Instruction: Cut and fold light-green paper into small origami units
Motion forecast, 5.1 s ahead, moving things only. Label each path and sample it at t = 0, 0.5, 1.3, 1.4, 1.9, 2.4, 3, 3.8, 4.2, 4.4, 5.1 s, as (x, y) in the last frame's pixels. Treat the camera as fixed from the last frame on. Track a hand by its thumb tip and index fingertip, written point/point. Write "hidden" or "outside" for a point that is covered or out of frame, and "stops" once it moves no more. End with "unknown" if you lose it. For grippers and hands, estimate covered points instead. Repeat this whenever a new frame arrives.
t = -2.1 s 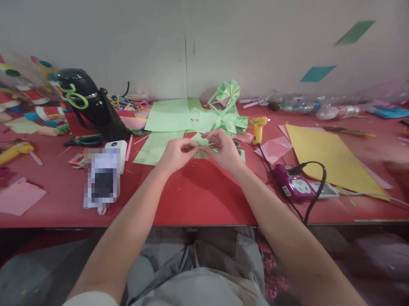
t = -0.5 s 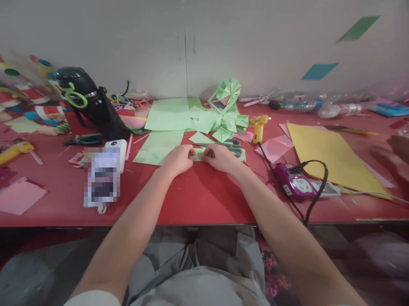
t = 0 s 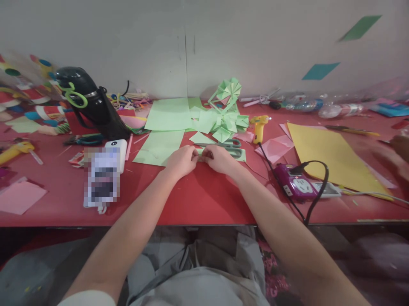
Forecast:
small folded light-green paper unit: (199, 155) (199, 154) (200, 154) (201, 153) (201, 149) (203, 145) (203, 148) (199, 141) (196, 143) (196, 145) (198, 147)
left hand: (196, 157)/(197, 158) (196, 158)/(196, 158) (199, 157)/(197, 161) (198, 154)/(196, 161) (197, 150)/(197, 152) (197, 149)/(195, 152) (198, 150)/(196, 151) (200, 147)/(200, 136) (196, 138)/(195, 141) (196, 138)/(194, 143) (198, 142)/(202, 141)
right hand: (204, 158)/(204, 159) (205, 157)/(203, 157) (206, 151)/(206, 153) (207, 146)/(208, 149) (200, 147)/(210, 153) (206, 146)/(210, 153) (207, 144)/(211, 149) (206, 139)/(206, 145) (197, 151)/(198, 148) (199, 147)/(200, 152) (201, 146)/(202, 146)

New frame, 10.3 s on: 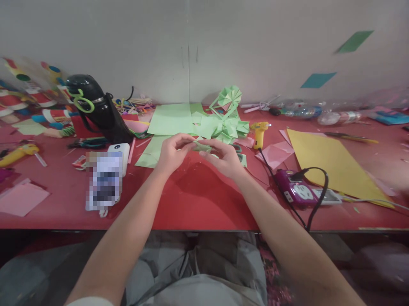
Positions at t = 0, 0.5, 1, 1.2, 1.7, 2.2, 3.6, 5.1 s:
small folded light-green paper unit: (201, 147) (199, 149) (202, 158) (202, 159) (200, 158) (199, 158) (197, 149) (203, 157)
left hand: (197, 143)/(195, 141) (194, 143)/(195, 143) (201, 151)/(202, 153) (201, 150)/(202, 153) (200, 149)/(200, 152) (202, 149)/(199, 151) (194, 141)/(192, 144) (203, 154)/(205, 148)
right hand: (201, 153)/(198, 143) (207, 145)/(205, 146) (204, 152)/(203, 155) (204, 151)/(204, 155) (204, 153)/(203, 155) (204, 154)/(202, 156) (196, 157)/(199, 148) (203, 149)/(202, 155)

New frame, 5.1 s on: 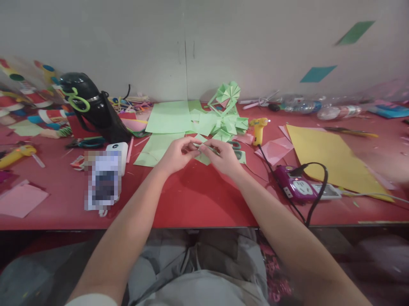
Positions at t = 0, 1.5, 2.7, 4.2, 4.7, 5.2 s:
small folded light-green paper unit: (202, 155) (203, 144) (198, 151) (204, 155) (200, 146) (199, 148)
left hand: (201, 152)/(203, 145) (202, 148)/(198, 148) (198, 146)/(198, 152) (200, 151)/(198, 148) (197, 143)/(194, 143) (197, 144)/(196, 145)
right hand: (201, 147)/(200, 152) (209, 145)/(204, 136) (203, 146)/(200, 147) (205, 144)/(206, 150) (209, 136)/(207, 139) (201, 145)/(204, 148)

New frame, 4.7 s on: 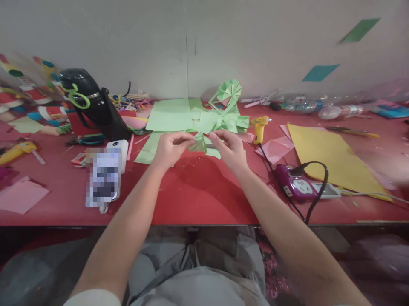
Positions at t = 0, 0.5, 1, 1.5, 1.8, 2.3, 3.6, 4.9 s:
small folded light-green paper unit: (200, 144) (199, 146) (198, 148) (199, 144) (197, 144) (197, 143) (199, 149) (196, 153)
right hand: (210, 134)/(208, 137) (202, 144)/(205, 147) (202, 146)/(204, 148) (204, 143)/(207, 144) (203, 144)/(204, 146) (204, 144)/(205, 145) (201, 145)/(201, 147) (199, 148)/(203, 155)

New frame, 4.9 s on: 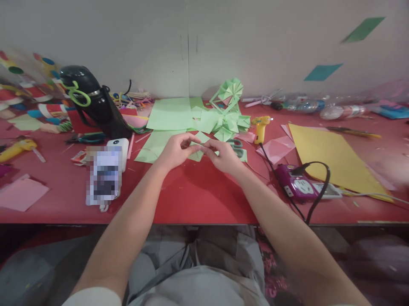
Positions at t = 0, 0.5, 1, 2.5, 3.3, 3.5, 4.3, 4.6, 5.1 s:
small folded light-green paper unit: (197, 152) (199, 154) (200, 146) (198, 147) (198, 144) (200, 144) (203, 140) (203, 135) (206, 116)
left hand: (202, 147)/(201, 145) (201, 148)/(201, 149) (199, 140)/(198, 141) (199, 140)/(196, 144) (198, 135)/(196, 136) (197, 139)/(196, 137) (195, 147)/(198, 147) (195, 149)/(201, 149) (194, 150)/(202, 149)
right hand: (200, 147)/(203, 154) (202, 149)/(206, 155) (203, 145)/(211, 152) (200, 146)/(208, 155) (203, 143)/(208, 152) (205, 145)/(210, 154) (212, 143)/(211, 140) (199, 132)/(203, 132) (212, 116)/(205, 106)

